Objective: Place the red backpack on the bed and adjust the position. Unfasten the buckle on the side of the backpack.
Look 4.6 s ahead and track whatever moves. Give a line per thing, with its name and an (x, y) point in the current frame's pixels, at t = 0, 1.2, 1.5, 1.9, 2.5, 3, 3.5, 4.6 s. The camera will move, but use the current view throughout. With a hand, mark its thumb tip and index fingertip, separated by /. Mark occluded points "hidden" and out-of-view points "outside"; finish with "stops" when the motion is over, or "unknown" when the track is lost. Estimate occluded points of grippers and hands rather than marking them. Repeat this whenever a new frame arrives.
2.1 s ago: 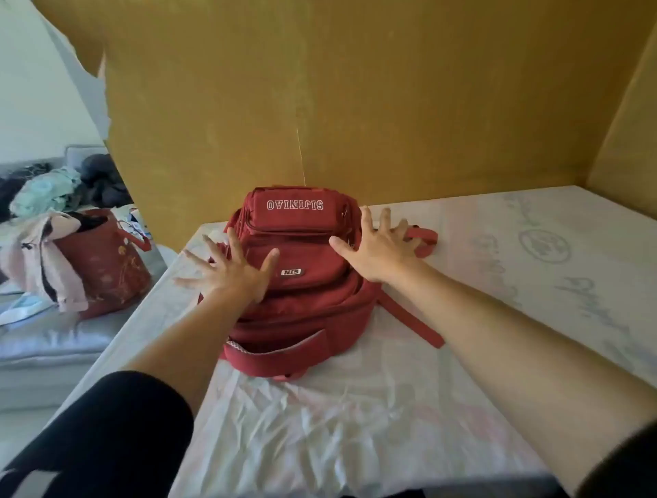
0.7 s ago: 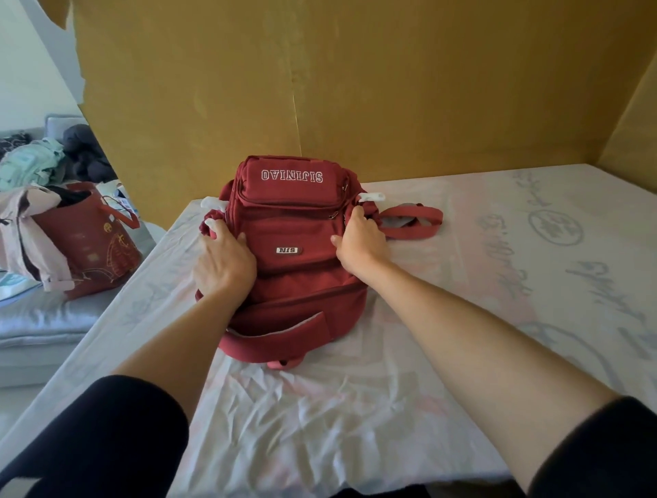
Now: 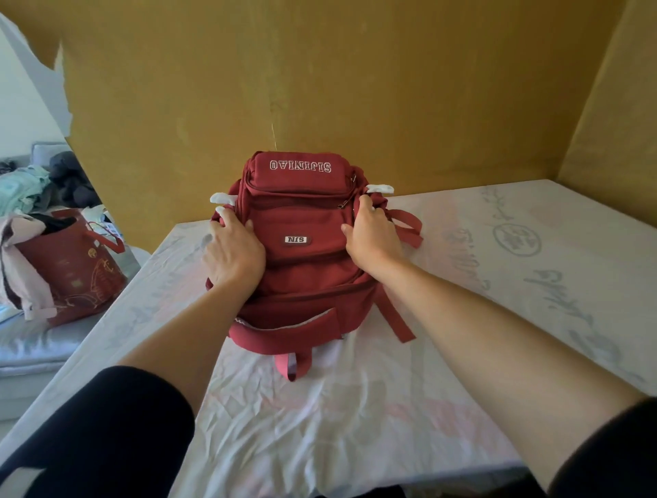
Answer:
red backpack: (300, 252) (487, 254) (482, 263) (475, 273) (481, 277) (482, 276) (481, 278) (473, 277)
left hand: (247, 221)/(222, 210) (430, 218)/(405, 207) (426, 226)/(400, 216) (422, 242)/(392, 225) (440, 252)/(406, 238) (625, 288)/(561, 263) (589, 311)/(571, 243) (565, 311)/(552, 256)
right hand: (347, 224)/(364, 204) (545, 232)/(566, 211) (537, 243)/(558, 223) (532, 258)/(552, 238) (587, 247)/(583, 242) (619, 269)/(627, 287) (587, 284)/(578, 291) (578, 272)/(580, 269)

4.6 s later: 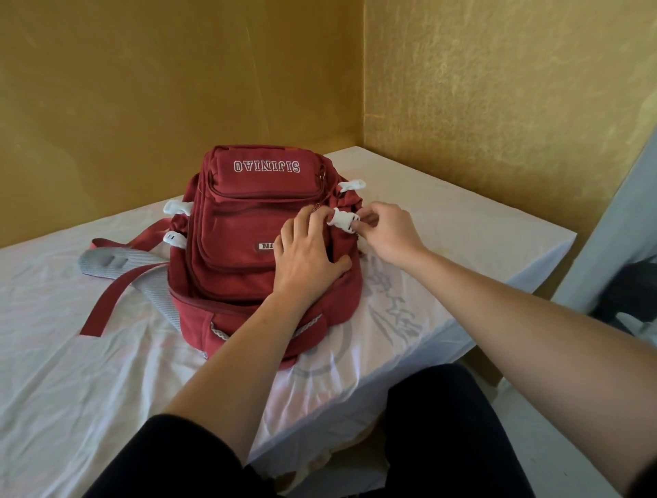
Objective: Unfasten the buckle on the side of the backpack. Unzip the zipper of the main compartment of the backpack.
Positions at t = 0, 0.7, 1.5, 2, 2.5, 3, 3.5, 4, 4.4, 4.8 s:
left hand: (347, 260)/(329, 213) (342, 257)/(320, 205) (348, 244)/(303, 208) (345, 237)/(304, 209) (348, 239)/(307, 207) (340, 290)/(340, 272) (343, 293)/(342, 282) (313, 292)/(308, 294) (230, 298)/(228, 299) (214, 304)/(213, 303)
right hand: (353, 223)/(356, 220) (360, 245)/(355, 237) (380, 240)/(376, 242) (377, 251)/(374, 257) (368, 278)/(366, 281) (367, 282)/(362, 282) (368, 269)/(363, 277) (346, 289)/(340, 280) (348, 287)/(342, 278) (295, 294)/(295, 285)

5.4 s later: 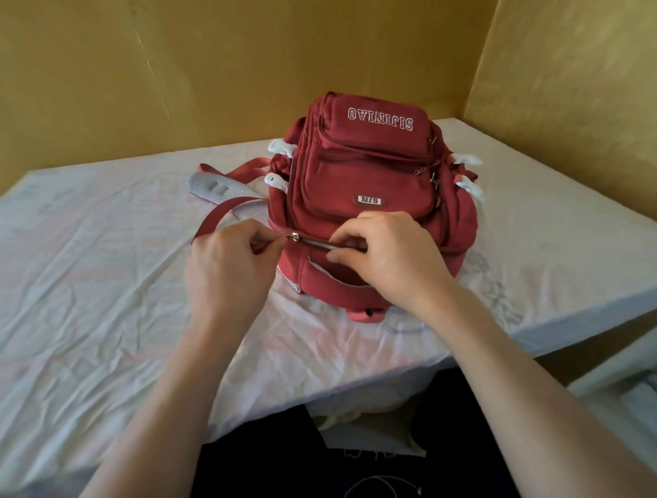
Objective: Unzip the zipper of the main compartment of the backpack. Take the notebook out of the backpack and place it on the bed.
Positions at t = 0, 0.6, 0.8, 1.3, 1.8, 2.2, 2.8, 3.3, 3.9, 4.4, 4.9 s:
left hand: (282, 234)/(278, 235) (255, 202)/(253, 210) (255, 200)/(252, 201) (258, 195)/(254, 193) (286, 207)/(297, 202) (349, 231)/(342, 245) (350, 225)/(346, 233) (329, 216)/(344, 220) (370, 235)/(359, 211) (364, 190)/(372, 147) (357, 106)/(369, 93)
right hand: (323, 250)/(329, 239) (329, 253)/(334, 246) (328, 252)/(334, 247) (332, 251)/(337, 248) (341, 245)/(336, 246) (395, 248)/(388, 249) (408, 240)/(405, 239) (409, 209)/(409, 227) (407, 201)/(393, 199) (421, 181)/(400, 160) (360, 231)/(384, 212)

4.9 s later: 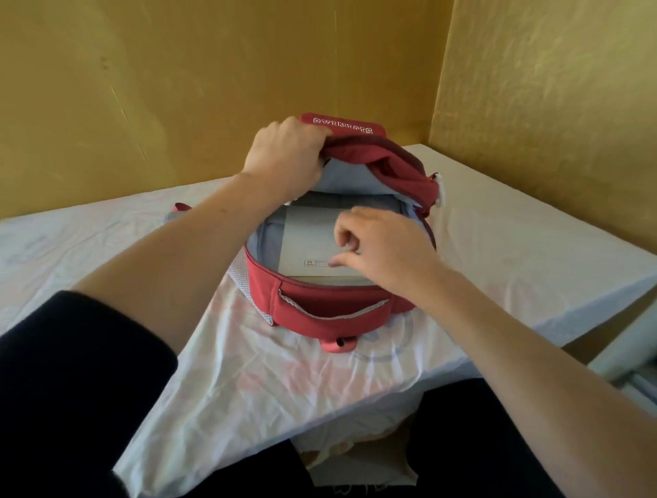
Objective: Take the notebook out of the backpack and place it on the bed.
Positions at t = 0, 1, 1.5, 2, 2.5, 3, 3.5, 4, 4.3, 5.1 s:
white and orange notebook: (321, 241) (324, 224) (338, 216) (353, 209) (370, 194) (386, 210) (379, 209) (430, 207) (472, 211) (526, 264)
left hand: (316, 146)/(327, 133) (318, 154)/(323, 143) (327, 185)/(332, 166) (315, 222)/(324, 212) (320, 194)/(336, 230) (345, 219)/(326, 220) (329, 208)/(329, 199) (378, 185)/(380, 197) (403, 180)/(406, 215) (490, 304)/(491, 289)
right hand: (327, 263)/(347, 243) (358, 243)/(340, 241) (387, 215)/(369, 214) (400, 185)/(394, 190) (444, 148)/(427, 152) (474, 197)/(452, 211) (439, 209)/(451, 183) (443, 252)/(419, 221) (474, 266)/(467, 219) (505, 280)/(497, 275)

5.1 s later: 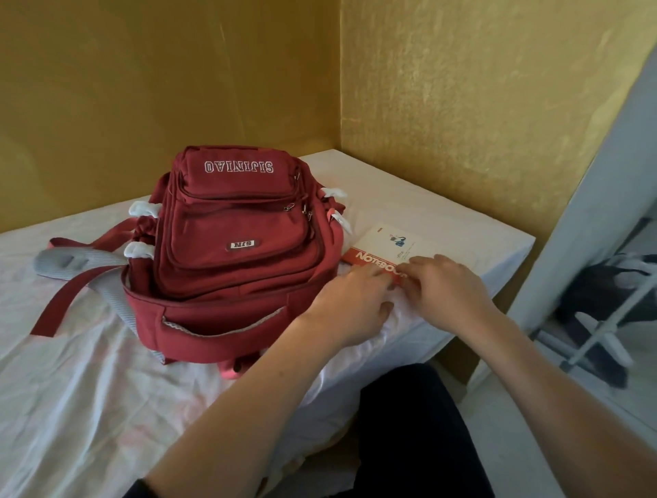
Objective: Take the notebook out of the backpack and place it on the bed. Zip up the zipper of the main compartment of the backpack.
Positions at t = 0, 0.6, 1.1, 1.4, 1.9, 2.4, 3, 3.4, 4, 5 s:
white and orange notebook: (406, 259) (437, 233) (448, 226) (447, 226) (444, 232) stops
left hand: (389, 299)/(391, 284) (411, 296)/(408, 270) (410, 298)/(406, 272) (408, 294)/(405, 266) (300, 265)/(285, 236) (117, 255)/(132, 241) (119, 272)/(135, 254) (130, 269)/(139, 256) (112, 272)/(129, 279) (116, 312)/(122, 329)
right hand: (400, 274)/(397, 269) (433, 245)/(426, 239) (444, 234)/(440, 231) (422, 233)/(428, 221) (303, 223)/(309, 204) (177, 292)/(202, 249) (185, 308)/(204, 272) (185, 309)/(204, 274) stops

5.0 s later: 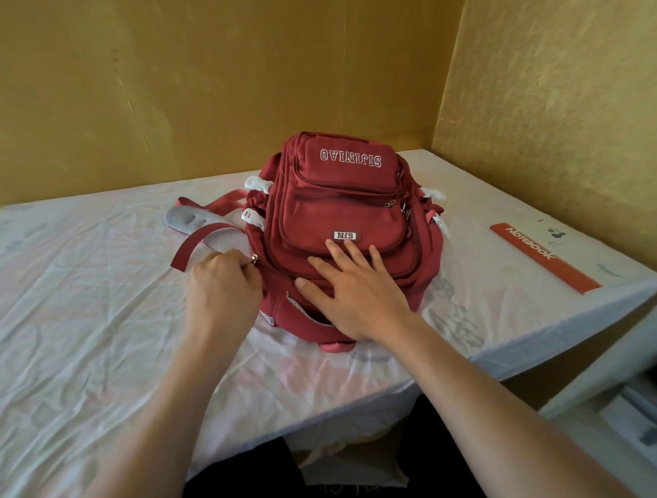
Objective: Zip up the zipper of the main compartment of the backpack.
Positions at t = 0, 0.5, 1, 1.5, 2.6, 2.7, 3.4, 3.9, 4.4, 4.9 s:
left hand: (240, 269)/(243, 284) (265, 286)/(268, 308) (259, 275)/(267, 292) (257, 272)/(275, 255) (251, 278)/(256, 282) (251, 278)/(256, 283) (389, 287)/(399, 269) (394, 302)/(387, 290) (393, 294)/(385, 292) (392, 293)/(384, 293)
right hand: (302, 280)/(309, 253) (299, 282)/(310, 256) (272, 283)/(257, 264) (273, 279)/(262, 267) (403, 289)/(392, 274) (415, 294)/(410, 277) (415, 300)/(410, 287) (411, 299)/(411, 291) (446, 277)/(450, 275) (452, 248)/(451, 246)

